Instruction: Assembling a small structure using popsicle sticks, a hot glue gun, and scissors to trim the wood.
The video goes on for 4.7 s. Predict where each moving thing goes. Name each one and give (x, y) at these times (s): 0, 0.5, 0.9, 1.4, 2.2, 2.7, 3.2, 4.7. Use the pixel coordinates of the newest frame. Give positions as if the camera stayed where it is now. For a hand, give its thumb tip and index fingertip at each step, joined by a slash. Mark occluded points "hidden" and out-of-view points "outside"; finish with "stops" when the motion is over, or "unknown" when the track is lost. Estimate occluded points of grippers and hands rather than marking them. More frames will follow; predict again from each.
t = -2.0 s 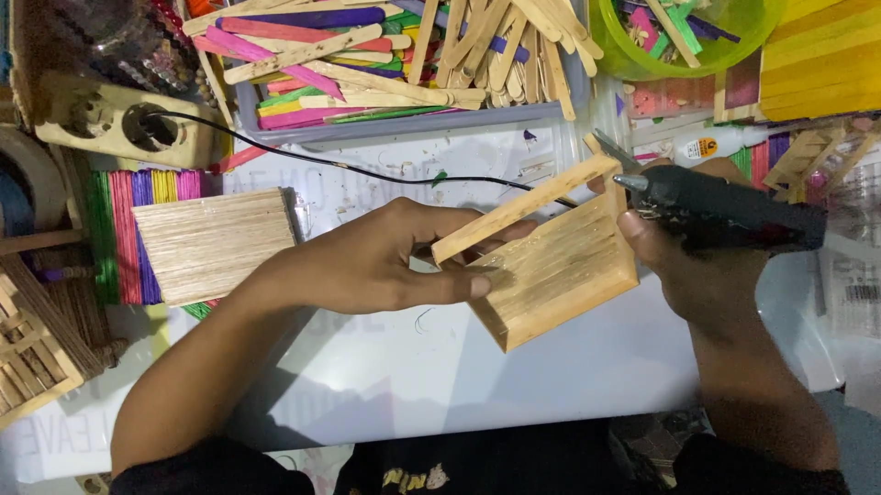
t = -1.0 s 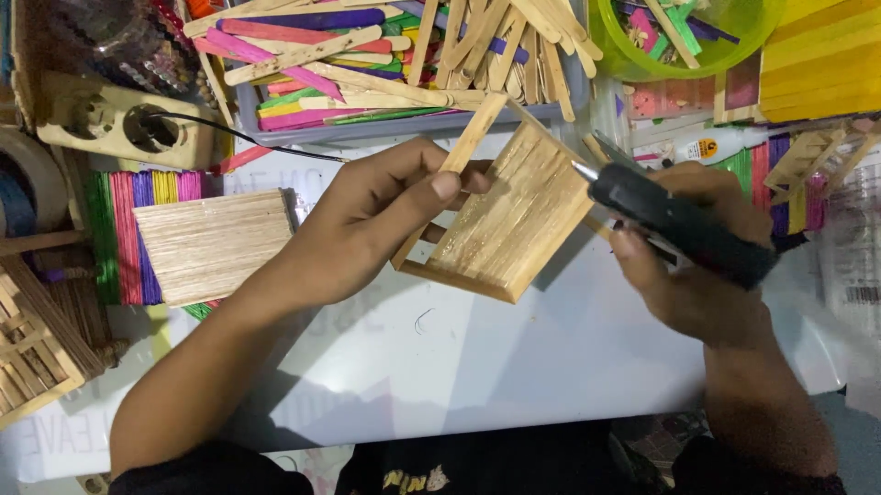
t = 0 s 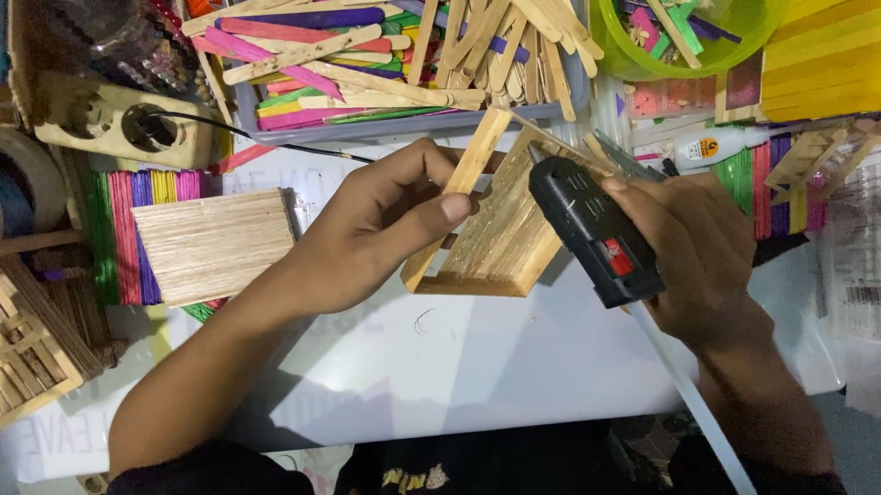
popsicle stick tray with open frame: (496, 217) (497, 220) (499, 224) (499, 227) (497, 228) (495, 221) (494, 220) (505, 201)
black hot glue gun: (595, 228) (587, 228) (587, 228) (590, 231) (583, 232) (584, 237) (582, 248) (535, 306)
right hand: (607, 224)/(617, 193) (604, 227)/(614, 186) (605, 223)/(616, 189) (601, 226)/(615, 195) (596, 231)/(612, 192) (592, 235)/(608, 195) (579, 240)/(606, 213) (550, 297)/(549, 251)

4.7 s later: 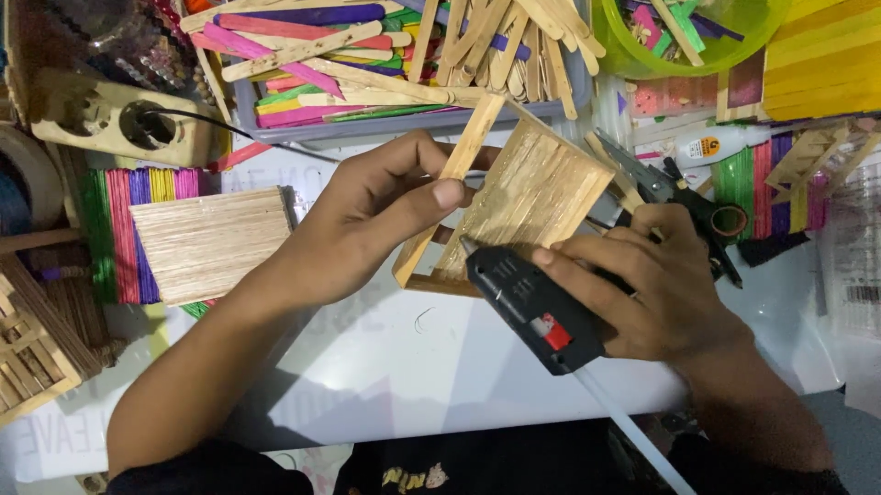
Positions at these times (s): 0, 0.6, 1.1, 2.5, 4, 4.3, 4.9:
popsicle stick tray with open frame: (507, 199) (514, 200) (497, 205) (523, 241) (560, 202) (580, 173) (576, 171)
black hot glue gun: (537, 305) (549, 293) (597, 255) (508, 312) stops
left hand: (455, 191)/(452, 206) (462, 199)/(454, 214) (449, 189)/(441, 206) (452, 284)/(475, 226) (464, 204)/(469, 96) (503, 235)/(506, 141) (489, 218)/(481, 211)
right hand: (551, 296)/(550, 250) (552, 287)/(560, 243) (601, 237)/(617, 213) (597, 255)/(607, 205) (623, 220)/(662, 142) (645, 207)/(713, 133) (621, 227)/(719, 164)

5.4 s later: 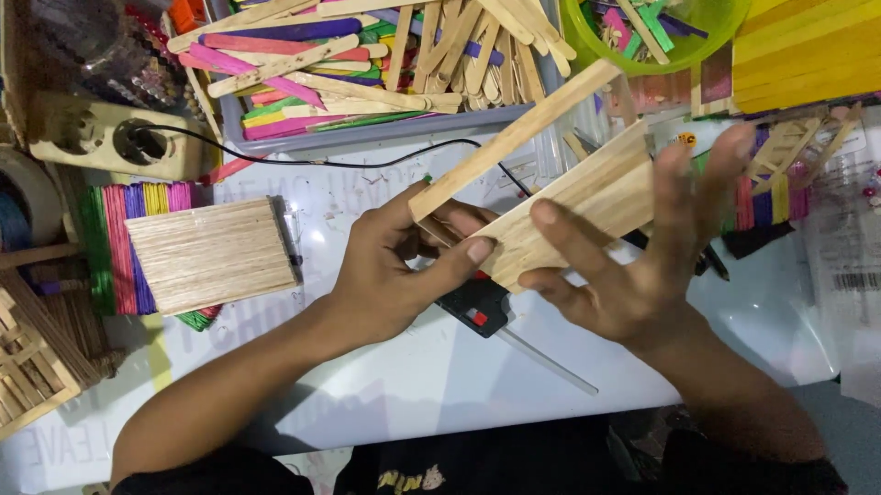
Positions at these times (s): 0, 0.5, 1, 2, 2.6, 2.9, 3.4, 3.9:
popsicle stick tray with open frame: (553, 186) (550, 189) (553, 185) (553, 186) (552, 194) (546, 196) (539, 195) (536, 192)
left hand: (485, 247)/(479, 231) (484, 248)/(479, 230) (483, 250)/(480, 230) (485, 250)/(484, 231) (492, 251)/(489, 237) (499, 262)/(494, 244) (496, 253)/(487, 236) (459, 220)/(446, 188)
right hand: (521, 286)/(546, 203) (539, 273)/(556, 191) (514, 286)/(522, 215) (524, 278)/(536, 206) (527, 242)/(535, 217) (530, 218)/(534, 215) (650, 182)/(651, 175) (592, 216)/(634, 139)

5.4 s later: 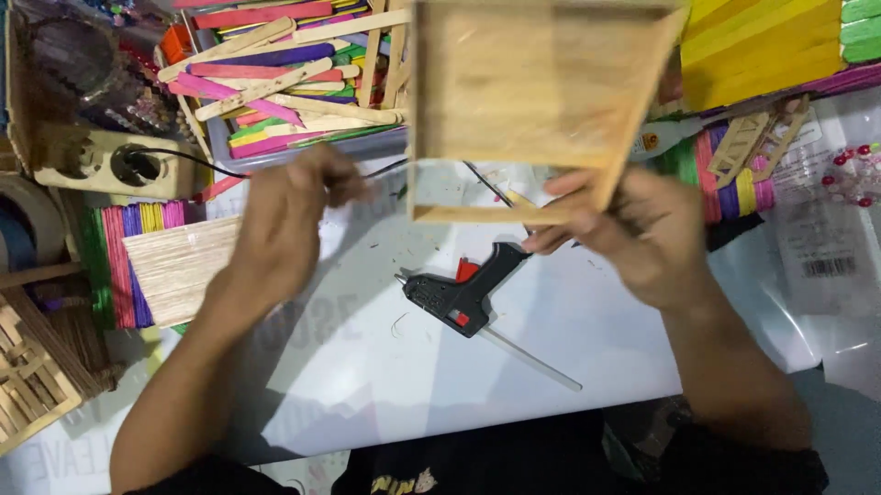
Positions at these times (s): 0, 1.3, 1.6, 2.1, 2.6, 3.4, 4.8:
popsicle stick tray with open frame: (534, 103) (425, 250) (431, 269) (431, 260) (426, 290) (429, 285) (417, 277)
black-handled scissors: hidden (615, 191) (669, 226) (602, 315) (562, 327) (565, 348) (683, 301)
left hand: (292, 179)/(350, 181) (420, 205)/(415, 193) (437, 228)/(463, 220) (437, 283)/(444, 232) (434, 302)/(440, 268) (410, 303)/(414, 309) (412, 283)/(390, 248)
right hand: (563, 219)/(542, 198) (642, 237)/(636, 185) (700, 284)/(697, 215) (630, 402)/(618, 294) (589, 395)/(578, 308) (609, 399)/(594, 333) (643, 353)/(656, 249)

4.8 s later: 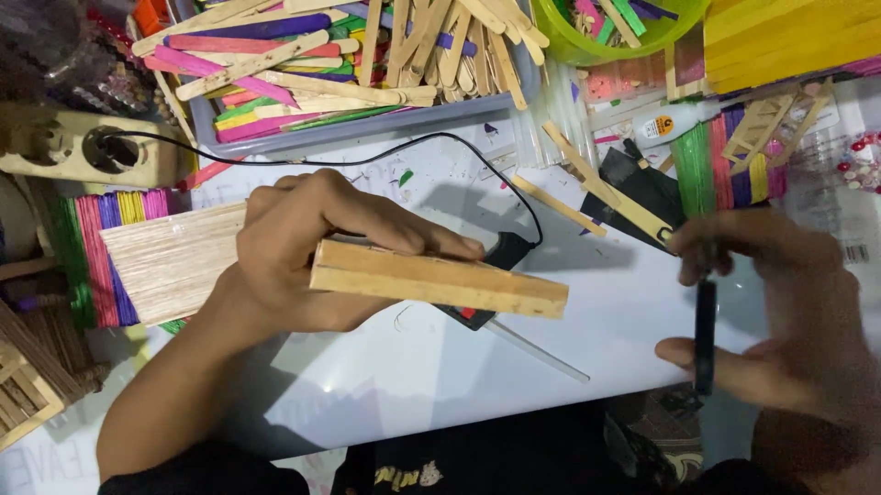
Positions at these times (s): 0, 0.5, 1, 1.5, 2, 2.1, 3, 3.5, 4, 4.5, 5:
popsicle stick tray with open frame: (438, 278) (474, 256) (494, 294) (472, 153) (457, 198) (455, 209) (462, 218) (465, 223) (451, 205) (481, 233) (491, 234)
black-handled scissors: (706, 296) (622, 185) (651, 156) (628, 206) (550, 248) (550, 251) (560, 257) (558, 257) (546, 271) (543, 300) (549, 314)
left hand: (432, 284)/(408, 246) (455, 232)/(456, 207) (454, 254)/(457, 245) (369, 140)/(332, 80) (431, 169)/(401, 147) (439, 183)/(400, 161) (446, 190)/(408, 169) (448, 190)/(410, 170) (425, 191)/(386, 67) (478, 349)/(475, 268) (435, 304)/(473, 289)
right hand: (660, 348)/(676, 240) (554, 277)/(601, 204) (583, 232)/(644, 157) (578, 285)/(598, 180) (529, 328)/(557, 197) (526, 332)/(560, 200) (538, 339)/(565, 208) (527, 334)/(570, 212) (546, 300)/(572, 226) (580, 298)/(558, 256) (581, 312)/(570, 270)

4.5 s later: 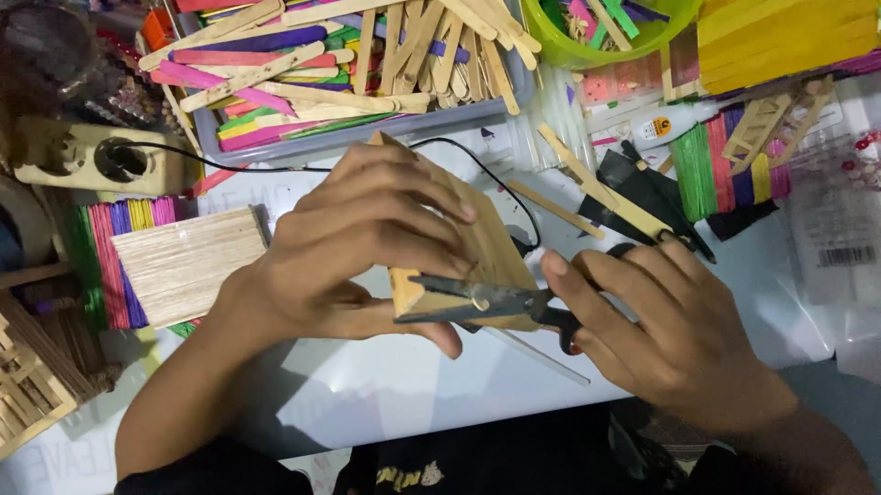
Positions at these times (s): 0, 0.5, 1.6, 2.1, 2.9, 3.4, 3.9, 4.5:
popsicle stick tray with open frame: (465, 237) (471, 237) (474, 242) (478, 248) (480, 243) (437, 164) (468, 233) (495, 285)
black-handled scissors: (534, 302) (542, 316) (548, 330) (555, 328) (582, 324) (675, 208) (634, 199) (635, 195)
left hand: (464, 350)/(458, 271) (414, 306)/(456, 291) (455, 350)/(426, 323) (458, 343)/(437, 327) (457, 334)/(438, 324) (454, 261)/(403, 296) (464, 334)/(408, 300) (456, 323)/(405, 280)
right hand: (573, 300)/(547, 258) (576, 314)/(560, 272) (598, 322)/(558, 296) (609, 333)/(561, 299) (628, 362)/(592, 294) (678, 263)/(711, 225) (652, 232)/(650, 197) (549, 311)/(557, 257)

